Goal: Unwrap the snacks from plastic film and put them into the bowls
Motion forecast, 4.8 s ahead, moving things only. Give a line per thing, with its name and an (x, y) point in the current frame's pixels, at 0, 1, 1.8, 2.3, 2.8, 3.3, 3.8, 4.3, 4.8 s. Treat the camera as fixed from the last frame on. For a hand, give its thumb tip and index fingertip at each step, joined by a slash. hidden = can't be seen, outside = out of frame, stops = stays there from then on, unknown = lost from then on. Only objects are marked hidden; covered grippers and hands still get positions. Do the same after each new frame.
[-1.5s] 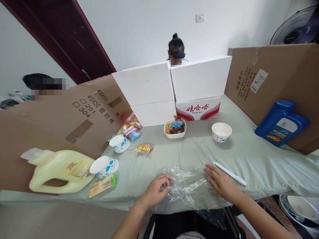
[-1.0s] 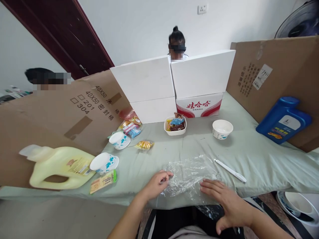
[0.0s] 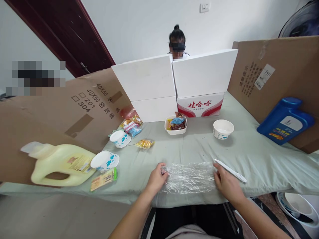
clear plastic film sheet: (189, 178) (185, 178) (191, 176) (191, 170) (191, 170) (197, 180) (197, 177) (191, 174) (194, 174)
left hand: (166, 173)/(166, 166) (160, 168)/(159, 161) (168, 189)/(172, 188) (169, 165)/(170, 164) (189, 181)/(188, 165) (190, 187)/(192, 178) (198, 204)/(203, 192) (196, 204)/(200, 189) (196, 191)/(194, 179)
right hand: (216, 172)/(213, 164) (206, 175)/(206, 165) (219, 194)/(213, 187) (215, 167)/(215, 169) (194, 184)/(193, 166) (229, 194)/(219, 188) (203, 169)/(200, 170) (188, 160)/(187, 161) (193, 156)/(194, 153)

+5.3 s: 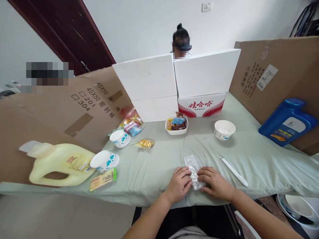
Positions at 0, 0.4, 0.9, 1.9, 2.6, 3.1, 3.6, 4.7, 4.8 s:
clear plastic film sheet: (194, 171) (189, 163) (189, 163) (188, 164) (192, 174) (220, 127) (221, 130) stops
clear plastic film wrapper: (145, 144) (145, 144) (145, 144) (145, 144) (145, 144) (145, 144) (145, 144) (185, 159) (185, 159)
yellow snack packets: (145, 144) (145, 144) (145, 144) (145, 144) (145, 144) (145, 144) (145, 144) (185, 159) (185, 159)
white utility knife: (234, 171) (234, 171) (234, 171) (234, 171) (234, 171) (234, 171) (234, 171) (229, 168) (222, 168)
left hand: (191, 181)/(194, 182) (188, 171)/(184, 157) (187, 169)/(189, 165) (187, 168)/(187, 160) (185, 169)/(186, 161) (185, 170)/(187, 164) (187, 173)/(189, 166) (183, 155)/(182, 152) (182, 153)/(181, 151)
right hand: (201, 189)/(197, 182) (193, 161)/(194, 163) (192, 158)/(192, 157) (189, 163)/(186, 160) (197, 178)/(191, 171) (220, 125)/(220, 125) (217, 127)/(221, 129) (230, 169)/(227, 165) (223, 168)/(219, 164)

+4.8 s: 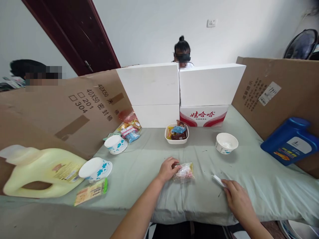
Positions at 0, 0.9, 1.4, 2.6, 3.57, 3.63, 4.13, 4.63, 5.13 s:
clear plastic film wrapper: (184, 172) (188, 174) (188, 175) (191, 174) (187, 188) (187, 187) (184, 188) (184, 189) (188, 192)
yellow snack packets: (184, 172) (186, 172) (189, 176) (190, 178) (198, 194) (198, 196) (171, 129) stops
white utility knife: (224, 187) (234, 184) stops
left hand: (181, 165)/(180, 163) (186, 177)/(188, 170) (156, 168)/(156, 169) (173, 180)/(177, 181) (195, 206)/(194, 195) (194, 206)/(194, 193) (173, 128)/(168, 124) unknown
right hand: (225, 187)/(220, 181) (203, 181)/(205, 169) (215, 177)/(210, 173) (206, 187)/(202, 187) (200, 175)/(195, 170) (200, 174)/(195, 171) (198, 177)/(193, 175) (197, 177)/(193, 176) (195, 179)/(193, 169)

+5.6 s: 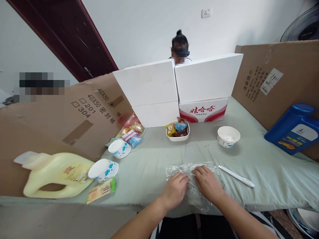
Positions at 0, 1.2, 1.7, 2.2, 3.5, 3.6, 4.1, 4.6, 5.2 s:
clear plastic film wrapper: (193, 185) (196, 183) (192, 187) (180, 189) (182, 186) (182, 186) (192, 186) (190, 181) (193, 175)
left hand: (185, 182)/(189, 179) (174, 200)/(176, 200) (172, 188)/(172, 187) (162, 180)/(161, 185) (166, 185)/(163, 170) (160, 185)/(157, 171) (166, 197)/(170, 198) (168, 176)/(169, 176) (192, 190)/(193, 176)
right hand: (197, 177)/(192, 172) (217, 199)/(211, 200) (212, 180)/(210, 180) (196, 168)/(194, 168) (200, 184)/(199, 169) (201, 184)/(201, 169) (217, 201)/(209, 197) (210, 175)/(212, 176) (203, 178)/(199, 172)

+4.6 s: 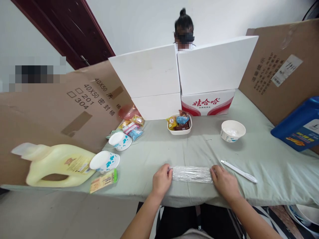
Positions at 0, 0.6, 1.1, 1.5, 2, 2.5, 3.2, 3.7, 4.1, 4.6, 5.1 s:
clear plastic film wrapper: (191, 175) (195, 169) (194, 168) (190, 175) (202, 189) (191, 175) (189, 172) (189, 172) (190, 173) (197, 175) (195, 176)
left hand: (169, 169)/(170, 169) (193, 184)/(195, 170) (186, 185)/(183, 167) (175, 182)/(174, 172) (193, 195)/(201, 189) (190, 200)/(191, 179) (189, 180)/(191, 178) (188, 179)/(189, 166) (193, 196)/(193, 183) (192, 171)/(194, 174) (188, 171)/(191, 172)
right hand: (212, 169)/(213, 170) (205, 172)/(201, 166) (201, 175)/(204, 159) (212, 188)/(210, 173) (230, 215)/(222, 213) (191, 163)/(189, 164) (187, 164)/(186, 156) (192, 173)/(187, 162) (201, 200)/(193, 182) (201, 176)/(199, 168) (199, 180)/(193, 171)

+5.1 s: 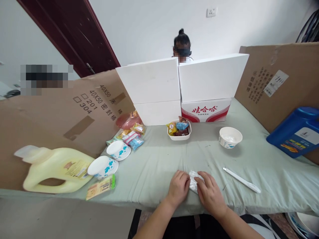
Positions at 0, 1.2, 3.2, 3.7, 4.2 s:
clear plastic film wrapper: (194, 181) (230, 132) hidden hidden hidden
left hand: (187, 176)/(190, 178) (186, 178)/(190, 175) (181, 173)/(183, 166) (137, 122)/(132, 120) (126, 122)/(123, 122)
right hand: (198, 186)/(192, 176) (217, 138)/(218, 133) (219, 149)/(219, 144) unknown

